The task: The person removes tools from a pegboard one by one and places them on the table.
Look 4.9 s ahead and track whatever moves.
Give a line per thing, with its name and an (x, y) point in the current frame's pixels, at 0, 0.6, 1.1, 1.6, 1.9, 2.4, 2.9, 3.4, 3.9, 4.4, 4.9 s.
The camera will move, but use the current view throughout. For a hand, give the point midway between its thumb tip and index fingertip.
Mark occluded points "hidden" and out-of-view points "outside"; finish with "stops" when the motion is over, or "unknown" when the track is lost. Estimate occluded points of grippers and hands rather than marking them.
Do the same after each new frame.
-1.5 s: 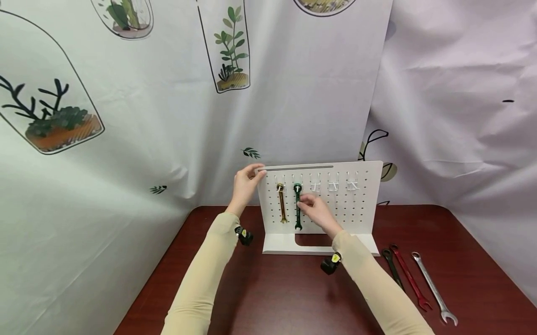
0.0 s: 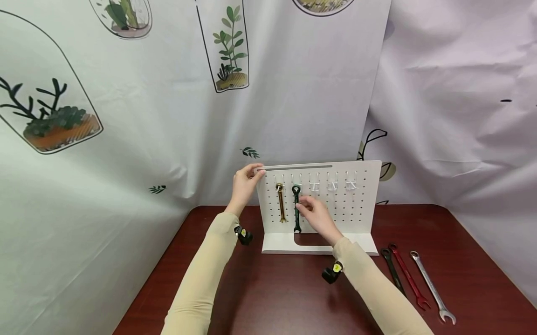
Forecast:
green combination wrench: (297, 209) (299, 213) (306, 214) (329, 211) (347, 208) (381, 204) (411, 212) (430, 225) (439, 241) (439, 254) (437, 261)
right hand: (293, 204) (294, 208) (302, 209) (326, 204) (346, 200) (381, 196) (413, 204) (431, 217) (441, 231) (440, 240) (436, 247)

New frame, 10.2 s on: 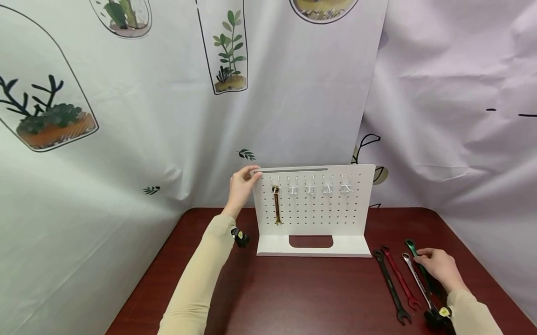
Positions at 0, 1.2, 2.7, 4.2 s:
right hand: (417, 259) (411, 236) (324, 212) (289, 208)

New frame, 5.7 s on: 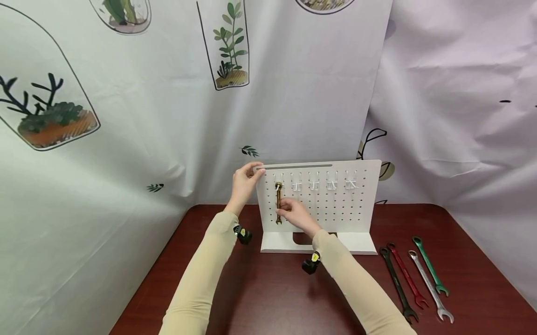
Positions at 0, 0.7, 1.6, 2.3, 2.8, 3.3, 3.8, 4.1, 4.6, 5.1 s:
gold combination wrench: (279, 204) (279, 207) (279, 209) (278, 213) (285, 212) (305, 206) (331, 204) (351, 201) (393, 201) (429, 208)
right hand: (272, 208) (271, 199) (270, 202) (269, 205) (276, 203) (297, 195) (325, 191) (345, 188) (387, 190) (425, 197)

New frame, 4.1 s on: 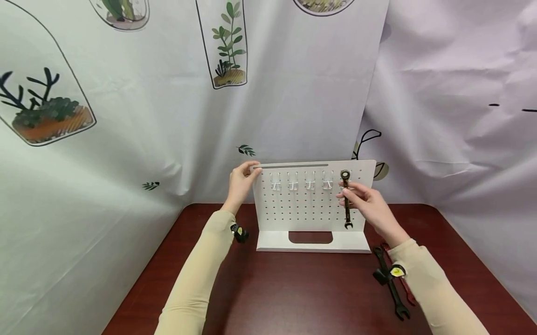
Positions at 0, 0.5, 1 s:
gold combination wrench: (347, 200) (387, 200) (421, 207)
right hand: (341, 188) (381, 189) (417, 197)

